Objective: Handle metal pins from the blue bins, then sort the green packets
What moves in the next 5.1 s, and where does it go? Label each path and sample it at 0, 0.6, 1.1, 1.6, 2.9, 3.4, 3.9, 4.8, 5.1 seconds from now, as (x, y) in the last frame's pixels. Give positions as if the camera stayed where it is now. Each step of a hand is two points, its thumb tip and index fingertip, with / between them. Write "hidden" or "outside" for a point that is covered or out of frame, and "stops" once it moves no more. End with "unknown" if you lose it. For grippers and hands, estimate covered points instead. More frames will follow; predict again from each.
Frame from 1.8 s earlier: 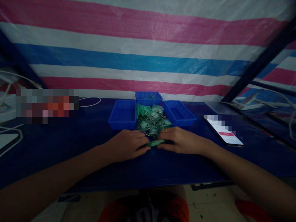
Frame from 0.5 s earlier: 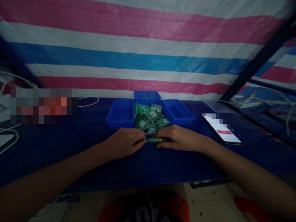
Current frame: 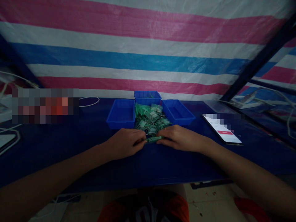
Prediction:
small green plastic packet: (154, 139) (153, 139) (153, 137) (154, 138) (152, 137) (153, 134) (153, 133) (160, 141) (155, 149)
left hand: (143, 142)/(141, 144) (144, 141)/(142, 143) (145, 139)/(148, 134) (142, 138)/(149, 137) (146, 146)/(142, 146) (147, 137)/(144, 147) (149, 147)/(155, 142) (150, 147)/(157, 140) (148, 151)/(155, 146)
right hand: (158, 143)/(160, 144) (157, 144)/(155, 142) (158, 141)/(150, 133) (159, 136)/(160, 134) (159, 137)/(162, 142) (161, 134)/(165, 129) (156, 148)/(152, 134) (168, 138)/(170, 127) (162, 148)/(163, 139)

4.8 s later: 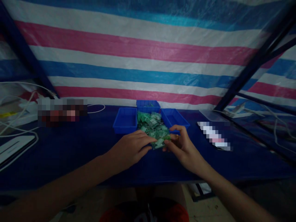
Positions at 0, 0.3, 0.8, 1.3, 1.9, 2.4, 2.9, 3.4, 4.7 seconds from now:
small green plastic packet: (159, 143) (154, 148) (151, 143) (151, 146) (151, 141) (151, 142) (151, 144) (153, 151) (155, 100)
left hand: (151, 147)/(157, 142) (149, 153)/(155, 148) (148, 151)/(149, 150) (149, 151)/(148, 156) (149, 147)/(148, 151) (146, 148)/(148, 139) (147, 152)/(152, 152) (150, 160)/(155, 162) (143, 149)/(142, 153)
right hand: (165, 141)/(167, 132) (161, 150)/(162, 142) (158, 153)/(155, 146) (160, 150)/(159, 153) (159, 146)/(158, 143) (160, 147)/(164, 145) (157, 153)/(155, 148) (153, 161)/(151, 149) (158, 98)/(159, 98)

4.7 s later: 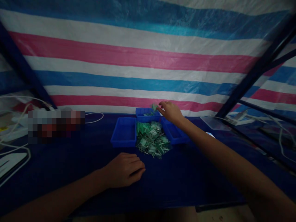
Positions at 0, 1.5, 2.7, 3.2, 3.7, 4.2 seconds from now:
small green plastic packet: (155, 108) (151, 113) stops
small green plastic packet: hidden (154, 151) (160, 154) (156, 166) (154, 163) (152, 158)
left hand: (143, 168)/(143, 171) (133, 160)/(134, 167) (138, 163)/(137, 167) (143, 174)/(144, 168) unknown
right hand: (159, 108)/(159, 108) (162, 157)/(158, 154) (168, 152)/(166, 155) (163, 161)/(164, 166) (160, 165)/(161, 166) (155, 163)/(160, 163)

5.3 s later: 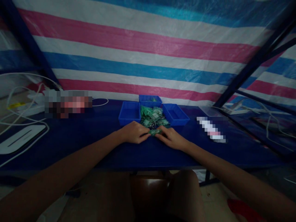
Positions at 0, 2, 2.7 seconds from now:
small green plastic packet: (154, 132) (153, 139) (153, 133)
left hand: (149, 136)/(143, 138) (148, 143)/(145, 151) (151, 137)/(144, 144)
right hand: (156, 137)/(156, 136) (158, 137)/(161, 144) (157, 131)/(160, 134)

